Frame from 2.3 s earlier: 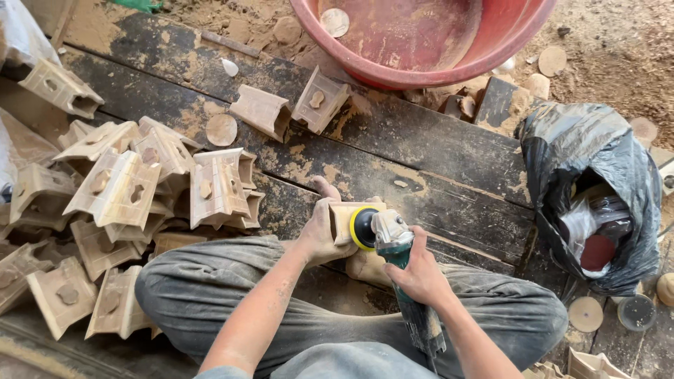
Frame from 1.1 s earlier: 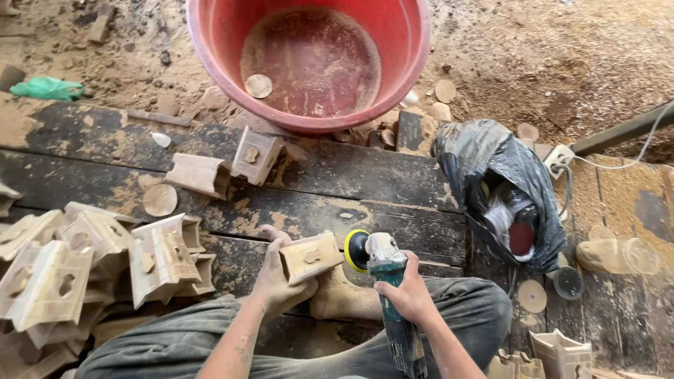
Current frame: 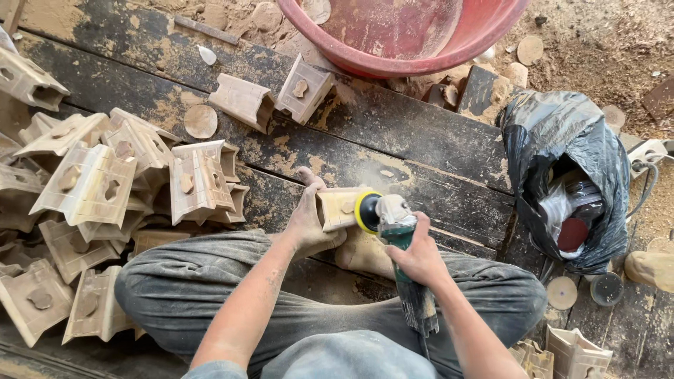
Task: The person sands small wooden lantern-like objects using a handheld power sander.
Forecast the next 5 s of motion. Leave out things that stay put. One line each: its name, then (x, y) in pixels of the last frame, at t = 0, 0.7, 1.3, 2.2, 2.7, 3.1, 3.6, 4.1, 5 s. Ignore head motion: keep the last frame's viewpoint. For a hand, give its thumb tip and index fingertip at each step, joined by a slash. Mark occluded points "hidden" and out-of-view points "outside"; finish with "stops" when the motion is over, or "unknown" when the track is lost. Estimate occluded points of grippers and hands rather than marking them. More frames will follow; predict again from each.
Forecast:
teal power sander with yellow disc: (401, 243) (404, 246) (422, 262) (421, 262) (414, 255) (411, 256) (411, 259) (414, 261) (410, 254)
left hand: (335, 236)/(320, 190) (335, 236)/(321, 188) (336, 236)/(342, 207) (341, 236)/(350, 209) (338, 235)/(321, 190) (338, 240)/(304, 180) (336, 238)/(311, 186) (337, 239)/(321, 192) (332, 237)/(323, 222)
right hand: (388, 250)/(412, 217) (390, 251)/(415, 219) (406, 264)/(439, 235) (409, 267)/(437, 237) (401, 261)/(431, 229) (397, 263)/(427, 230) (398, 266)/(427, 232) (401, 266)/(431, 232) (396, 263)/(426, 229)

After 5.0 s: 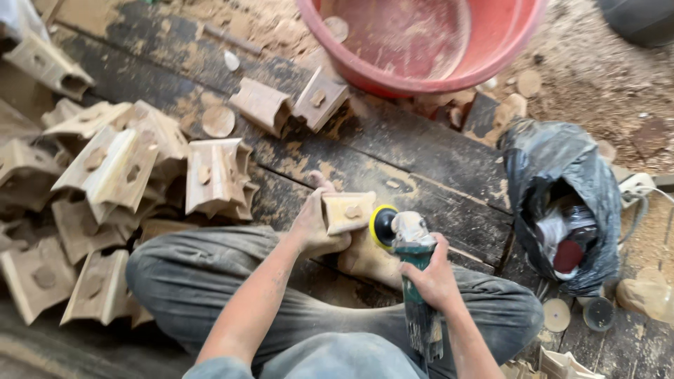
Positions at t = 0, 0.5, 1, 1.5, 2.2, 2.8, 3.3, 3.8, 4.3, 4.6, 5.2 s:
teal power sander with yellow disc: (415, 261) (388, 255) (401, 251) (393, 253) (436, 271) (439, 275) (439, 273) (415, 265) (388, 255) stops
star-shaped wooden lantern piece: (350, 212) (341, 211) (345, 211) (343, 210) (350, 221) (350, 230) (353, 212) (351, 218) (341, 212) stops
left hand: (344, 235)/(336, 221) (349, 245)/(333, 194) (348, 240)/(332, 195) (349, 243)/(333, 194) (352, 248)/(355, 191) (321, 250)/(334, 209) (344, 243)/(336, 198) (348, 243)/(330, 188) (347, 245)/(333, 193) (347, 239)/(332, 190) (343, 238)/(333, 189)
right hand: (401, 268)/(430, 238) (374, 260)/(396, 224) (387, 256)/(413, 224) (377, 259)/(403, 224) (421, 274)/(454, 251) (424, 277)/(459, 255) (425, 277)/(459, 255) (401, 269)/(426, 237) (371, 258)/(396, 222) (375, 256)/(402, 224) (375, 254)/(402, 222)

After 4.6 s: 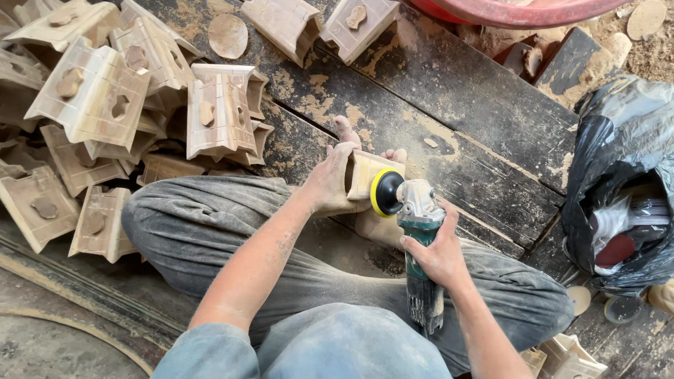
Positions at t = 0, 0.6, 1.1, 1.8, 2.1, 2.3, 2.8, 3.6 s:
teal power sander with yellow disc: (420, 236) (417, 235) (441, 242) (467, 261) (474, 268) (480, 268) (478, 267) (471, 258)
star-shaped wooden lantern piece: (369, 175) (368, 174) (375, 179) (371, 188) (372, 190) (367, 197) (380, 289) (403, 337)
left hand: (370, 209)/(360, 149) (366, 209)/(362, 150) (368, 212)/(365, 148) (354, 217)/(377, 186) (360, 210)/(380, 175) (346, 214)/(365, 171) (317, 304)/(363, 247) (344, 350)/(396, 305)
right hand: (400, 236)/(438, 201) (401, 235)/(438, 199) (423, 239)/(464, 213) (452, 265)/(494, 243) (460, 269)/(503, 249) (466, 269)/(509, 251) (465, 269)/(508, 251) (459, 253)/(491, 236)

